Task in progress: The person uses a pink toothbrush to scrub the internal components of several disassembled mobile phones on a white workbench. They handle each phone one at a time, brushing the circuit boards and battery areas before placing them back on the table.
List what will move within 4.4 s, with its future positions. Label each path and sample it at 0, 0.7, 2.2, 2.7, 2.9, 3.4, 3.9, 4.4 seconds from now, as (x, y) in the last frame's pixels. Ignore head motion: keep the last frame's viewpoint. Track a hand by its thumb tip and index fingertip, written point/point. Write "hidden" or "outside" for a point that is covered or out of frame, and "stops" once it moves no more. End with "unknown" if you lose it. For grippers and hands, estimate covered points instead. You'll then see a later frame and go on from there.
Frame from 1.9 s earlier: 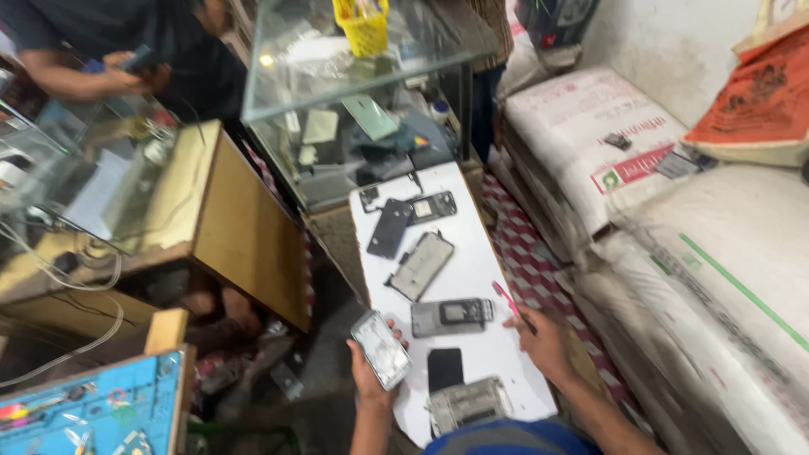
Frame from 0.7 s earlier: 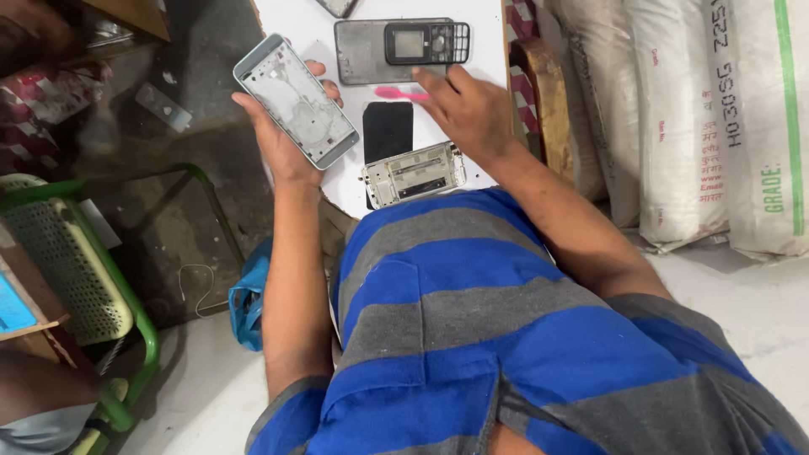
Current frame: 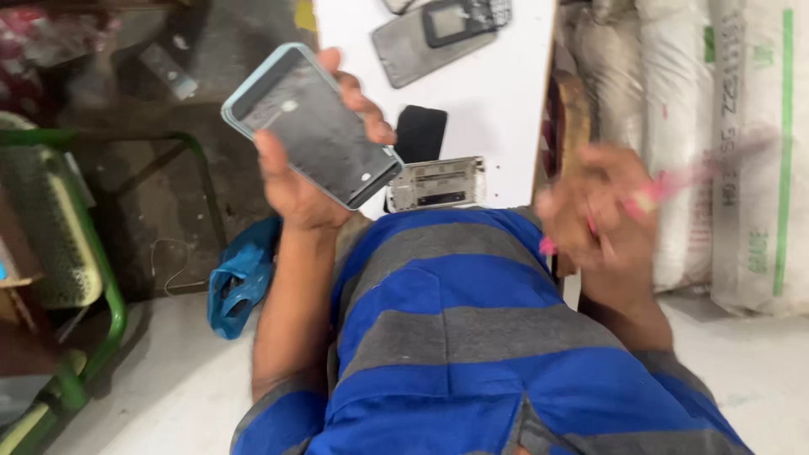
light blue-edged smartphone chassis: (313, 126) (311, 139) (416, 132) (420, 135) (367, 117) (338, 108) (373, 102) (263, 129)
pink toothbrush: (647, 196) (551, 394) (459, 110) (446, 112) (496, 114) (516, 119) (455, 134) (678, 61)
left hand: (255, 141)/(332, 67) (208, 157)/(313, 76) (371, 107)/(420, 63) (376, 105)/(414, 63) (299, 90)/(347, 34) (248, 116)/(284, 27) (298, 106)/(341, 27) (257, 93)/(276, 43)
right hand: (593, 209)/(562, 166) (663, 329)/(581, 243) (468, 149)/(446, 130) (463, 150)/(439, 109) (510, 145)/(503, 158) (517, 151)/(507, 140) (464, 160)/(447, 158) (651, 92)/(682, 61)

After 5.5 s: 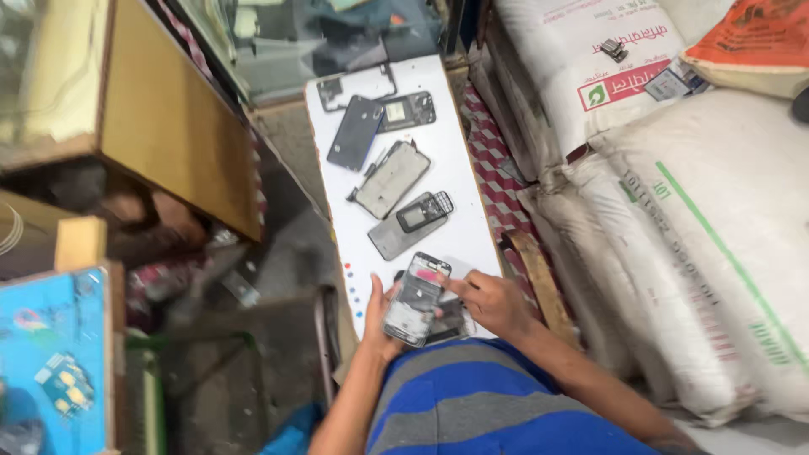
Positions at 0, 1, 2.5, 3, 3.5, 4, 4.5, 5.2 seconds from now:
light blue-edged smartphone chassis: (417, 298) (429, 282) (425, 279) (406, 285) (410, 287) (406, 276) (435, 266) (484, 245)
pink toothbrush: (445, 281) (451, 269) (428, 270) (505, 226) (442, 284) (457, 269) (471, 256) (504, 231)
left hand: (383, 279)/(419, 277) (426, 294)/(433, 279) (425, 282)/(424, 271) (403, 279)/(401, 258) (408, 271)/(409, 254) (406, 265)/(409, 245) (430, 266)/(422, 250) outside/(482, 450)
right hand: (465, 290)/(437, 276) (471, 289)/(453, 271) (451, 282)/(428, 260) (510, 238)/(506, 219) (450, 286)/(446, 289) (493, 248)/(488, 250) (454, 268)/(452, 264) (493, 241)/(500, 251)

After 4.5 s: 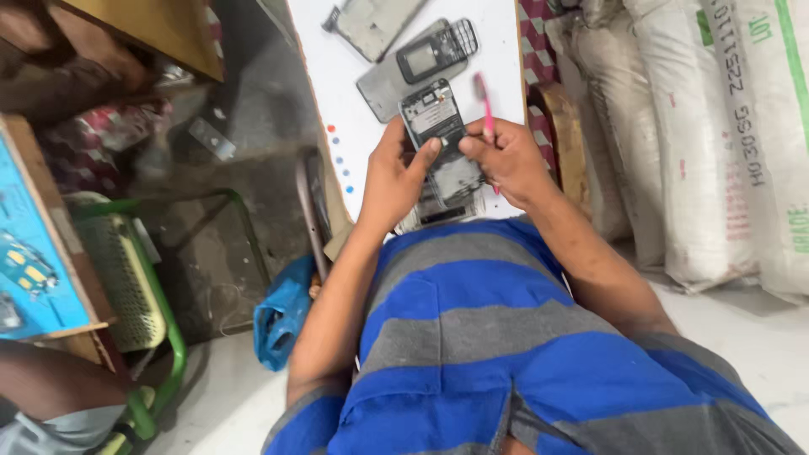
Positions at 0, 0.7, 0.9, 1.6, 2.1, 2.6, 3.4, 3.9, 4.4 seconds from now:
light blue-edged smartphone chassis: (441, 140) (505, 112) (512, 106) (518, 107) (510, 104) (510, 104) (499, 113) (489, 102) (489, 103)
pink toothbrush: (488, 126) (535, 93) (542, 89) (546, 92) (540, 92) (538, 90) (528, 98) (523, 92) (522, 88)
left hand: (436, 141)/(426, 118) (469, 406)/(492, 376) (478, 404)/(499, 377) (450, 416)/(474, 387) (447, 424)/(473, 395) (460, 420)/(486, 391) (164, 384)/(186, 388) (310, 223)/(329, 213) (514, 260)/(492, 250)
right hand: (465, 143)/(462, 137) (519, 106)/(524, 120) (523, 106)/(519, 111) (533, 115)/(521, 106) (530, 105)/(525, 116) (522, 108)/(515, 106) (516, 109)/(504, 103) (509, 103)/(496, 101) (508, 106)/(498, 102)

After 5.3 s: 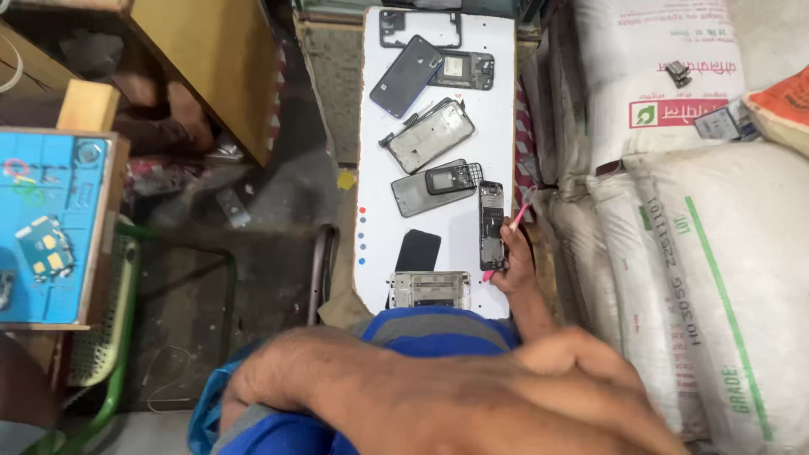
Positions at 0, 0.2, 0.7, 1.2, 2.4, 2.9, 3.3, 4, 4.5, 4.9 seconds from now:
light blue-edged smartphone chassis: (492, 225) (488, 219) (483, 230) (482, 229) (426, 214) (424, 218) (425, 216) (427, 226) (429, 221) (422, 215)
pink toothbrush: (514, 224) (515, 223) (508, 226) (510, 223) (453, 238) (466, 234) (451, 247) (478, 230) (466, 225) (456, 230)
left hand: outside (484, 281)/(488, 302) (335, 225)/(328, 210) (351, 244)/(348, 236) (405, 207)/(418, 219) (406, 207)/(406, 236) (406, 209)/(407, 235) (415, 219)/(421, 221) (438, 234)/(439, 228) (429, 223)/(433, 210)
right hand: (506, 229)/(497, 222) (503, 233)/(493, 225) (497, 230)/(491, 226) (499, 230)/(495, 226) (468, 260)/(450, 240) (470, 257)/(470, 262) (471, 262)/(455, 243) (471, 244)/(476, 227) (447, 239)/(447, 239) (463, 251)/(459, 228)

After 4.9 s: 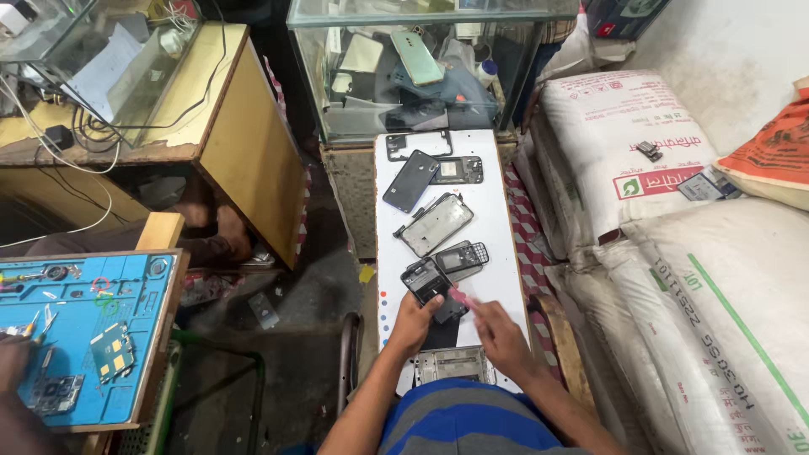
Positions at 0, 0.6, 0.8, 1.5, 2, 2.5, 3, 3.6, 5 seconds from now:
light blue-edged smartphone chassis: (435, 291) (441, 292) (443, 291) (444, 294) (456, 301) stops
pink toothbrush: (466, 301) (469, 288) (459, 300) (460, 291) (473, 289) (465, 311) (501, 283) (503, 270) (473, 287)
left hand: (442, 297)/(445, 285) (442, 301)/(444, 278) (439, 302)/(446, 283) (449, 304)/(447, 284) (453, 315)/(453, 289) (456, 315)/(460, 286) (456, 316)/(461, 288) stops
right hand: (476, 320)/(470, 298) (479, 313)/(469, 286) (473, 323)/(461, 300) (479, 310)/(470, 305) (479, 309)/(470, 303) (496, 312)/(486, 305) (513, 300)/(502, 285) (509, 297)/(504, 296) (490, 310)/(474, 294)

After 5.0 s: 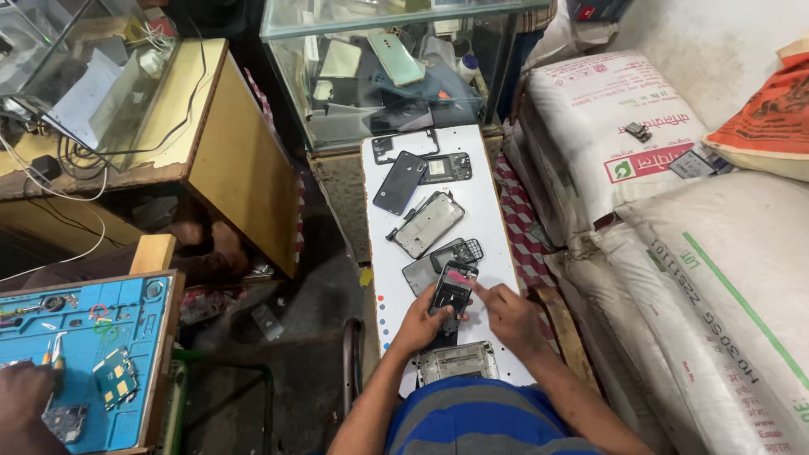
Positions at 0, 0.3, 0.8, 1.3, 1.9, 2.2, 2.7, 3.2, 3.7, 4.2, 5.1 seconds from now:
light blue-edged smartphone chassis: (451, 296) (453, 296) (459, 297) (458, 294) (459, 296) (454, 295) (423, 280) (492, 298) (497, 303) (497, 298) (504, 297)
pink toothbrush: (469, 283) (473, 290) (477, 282) (464, 298) (475, 283) (486, 282) (517, 273) (521, 279) (519, 283) (520, 279) (526, 278)
left hand: (452, 309)/(455, 291) (453, 310)/(455, 288) (455, 311)/(457, 286) (456, 308)/(461, 289) (455, 311)/(462, 287) (452, 306)/(459, 287) (431, 293)/(431, 274) (473, 315)/(460, 282) outside outside outside
right hand: (488, 305)/(470, 290) (486, 304)/(469, 292) (491, 307)/(474, 295) (494, 301)/(477, 290) (491, 298)/(474, 279) (500, 300)/(484, 279) (520, 292)/(516, 274) (508, 286)/(512, 292) (510, 289)/(513, 292) (510, 287)/(513, 296) (515, 283)/(517, 289)

